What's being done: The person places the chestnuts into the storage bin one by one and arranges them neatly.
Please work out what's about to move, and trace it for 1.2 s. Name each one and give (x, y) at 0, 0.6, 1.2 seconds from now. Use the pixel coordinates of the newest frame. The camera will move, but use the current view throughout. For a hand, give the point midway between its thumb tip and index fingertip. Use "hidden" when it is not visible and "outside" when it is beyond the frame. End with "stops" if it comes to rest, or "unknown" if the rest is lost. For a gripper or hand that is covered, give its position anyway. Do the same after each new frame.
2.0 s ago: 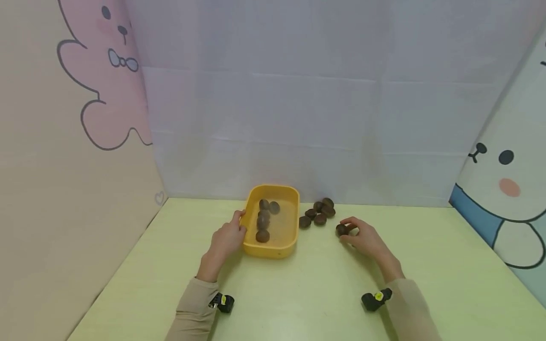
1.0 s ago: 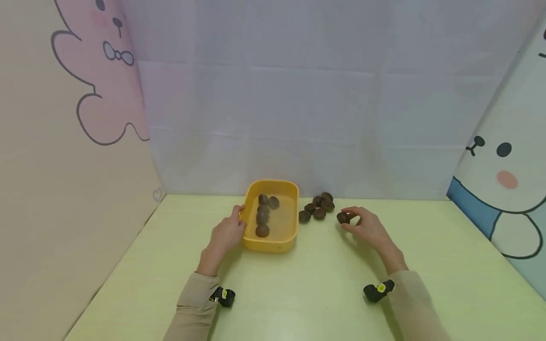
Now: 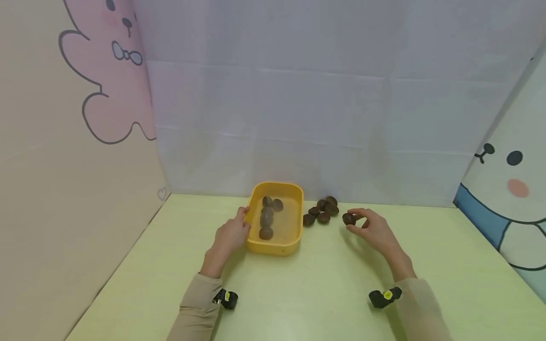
brown chestnut: (349, 219) (346, 219) (331, 209)
right hand: (347, 220) (342, 219) (328, 211)

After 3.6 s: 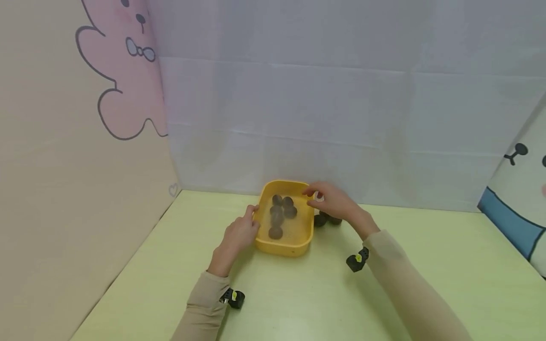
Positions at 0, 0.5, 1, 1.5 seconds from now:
right hand: (304, 200) (319, 209) (316, 220) (321, 227)

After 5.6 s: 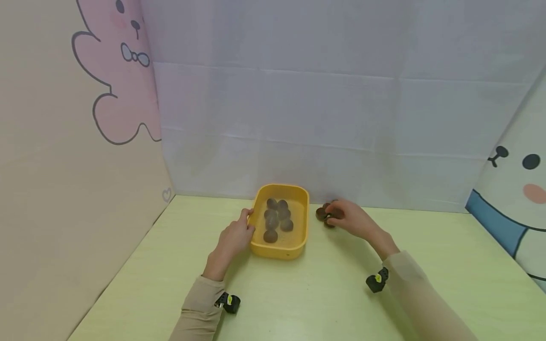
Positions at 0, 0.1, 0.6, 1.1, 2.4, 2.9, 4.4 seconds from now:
brown chestnut: (329, 222) (329, 222) (329, 222) (330, 222) (315, 210) (300, 214) (285, 236)
right hand: (326, 217) (329, 219) (331, 221) (330, 224) (311, 212) (296, 216) (296, 216)

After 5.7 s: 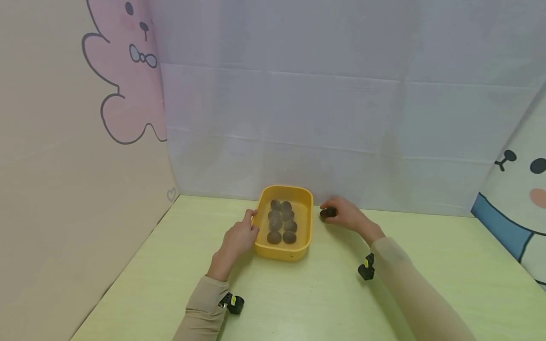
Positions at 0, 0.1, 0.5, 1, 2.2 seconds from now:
brown chestnut: (326, 214) (326, 214) (326, 214) (328, 210) (301, 198)
right hand: (322, 215) (322, 216) (321, 215) (324, 212) (298, 202)

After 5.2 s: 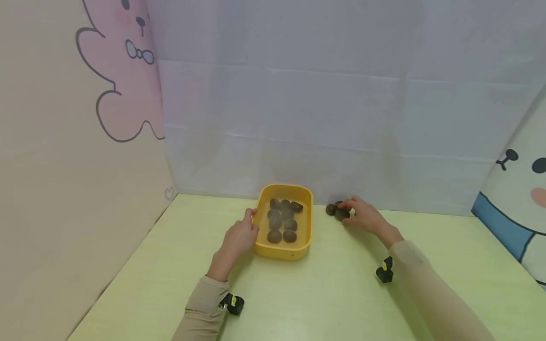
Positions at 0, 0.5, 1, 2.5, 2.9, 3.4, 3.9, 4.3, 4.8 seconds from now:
brown chestnut: (342, 214) (344, 214) (339, 208) (302, 210) (302, 214) stops
right hand: (340, 216) (341, 216) (335, 211) (300, 212) (297, 215) (304, 200) (323, 200) (328, 204) (329, 212)

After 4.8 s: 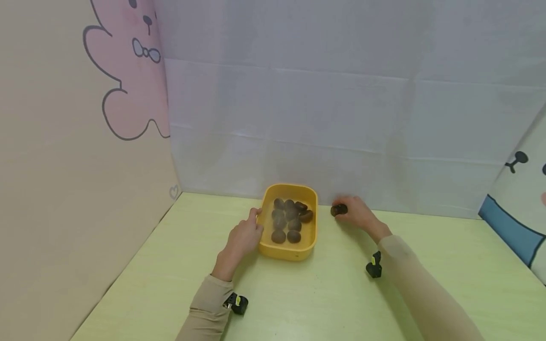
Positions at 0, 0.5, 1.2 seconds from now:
brown chestnut: (336, 210) (338, 211) (322, 202)
right hand: (333, 213) (334, 213) (319, 206)

